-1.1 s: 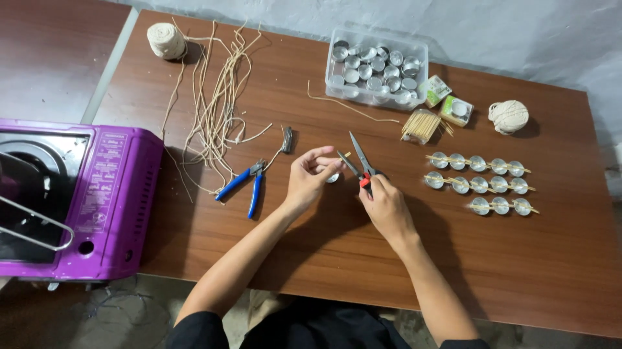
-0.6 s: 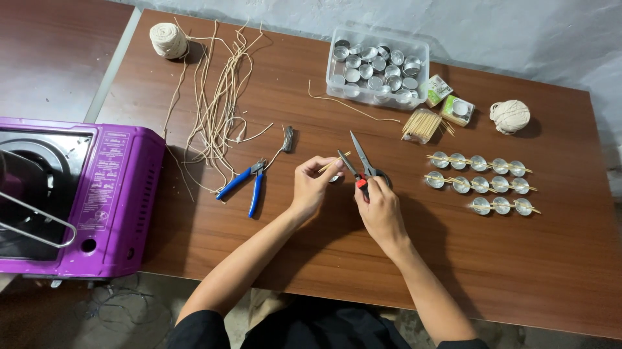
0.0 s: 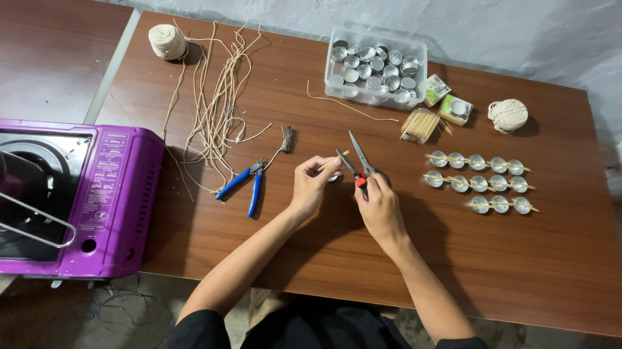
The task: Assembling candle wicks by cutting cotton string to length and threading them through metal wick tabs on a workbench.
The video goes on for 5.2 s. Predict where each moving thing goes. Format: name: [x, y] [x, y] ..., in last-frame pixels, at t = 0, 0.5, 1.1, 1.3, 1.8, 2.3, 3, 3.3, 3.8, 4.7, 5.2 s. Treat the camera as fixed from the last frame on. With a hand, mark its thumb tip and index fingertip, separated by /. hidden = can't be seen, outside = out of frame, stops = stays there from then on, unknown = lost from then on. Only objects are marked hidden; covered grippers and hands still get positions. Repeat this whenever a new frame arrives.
red-handled needle-nose pliers: [360, 180] [359, 180] [359, 179] [359, 179] [359, 179] [374, 171] [361, 174] [318, 202] [216, 229] [200, 228] [191, 228]
blue-handled wire cutters: [250, 179] [250, 179] [250, 179] [250, 179] [250, 179] [250, 179] [250, 179] [250, 179] [250, 179] [248, 180] [271, 167]
thin wooden stick: [339, 157] [338, 157] [337, 156] [338, 156] [338, 157] [318, 156] [319, 211] [319, 211] [319, 211] [319, 211] [325, 200]
left hand: [341, 161]/[339, 163] [340, 160]/[338, 163] [339, 160]/[336, 162] [339, 160]/[337, 162] [339, 161]/[337, 163] [327, 157]/[318, 157] [331, 217]/[316, 181] [340, 244]/[321, 211] [229, 263]/[210, 231] [221, 213]/[199, 182] [261, 184]/[253, 179]
right hand: [360, 183]/[365, 187] [360, 184]/[365, 186] [352, 184]/[367, 192] [347, 190]/[368, 195] [342, 189]/[367, 192] [367, 175]/[376, 176] [367, 169]/[362, 187] [335, 200]/[323, 212] [327, 213]/[335, 203] [248, 198]/[266, 198] [278, 187]/[286, 182]

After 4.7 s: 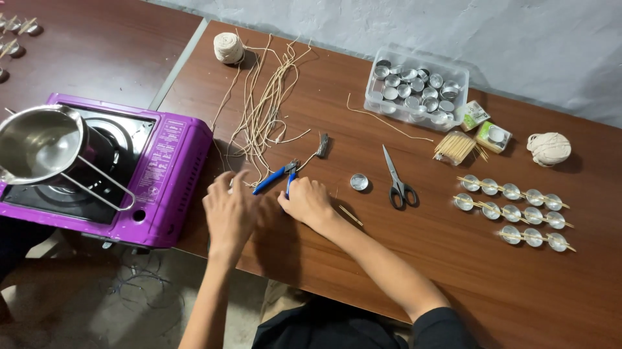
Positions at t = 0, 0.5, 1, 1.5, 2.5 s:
blue-handled wire cutters: [283, 177] [308, 166] [418, 197] [416, 204] [428, 182]
thin wooden stick: [351, 215] [358, 204] [366, 191] [376, 176] [386, 171]
left hand: [257, 202]/[243, 171] [298, 180]/[291, 175] [355, 218]/[358, 206] [379, 181]/[378, 172] [397, 177]/[386, 163]
right hand: [282, 193]/[298, 196] [314, 185]/[321, 182] [423, 196]/[404, 181] [417, 205]/[403, 191] [402, 180]/[410, 174]

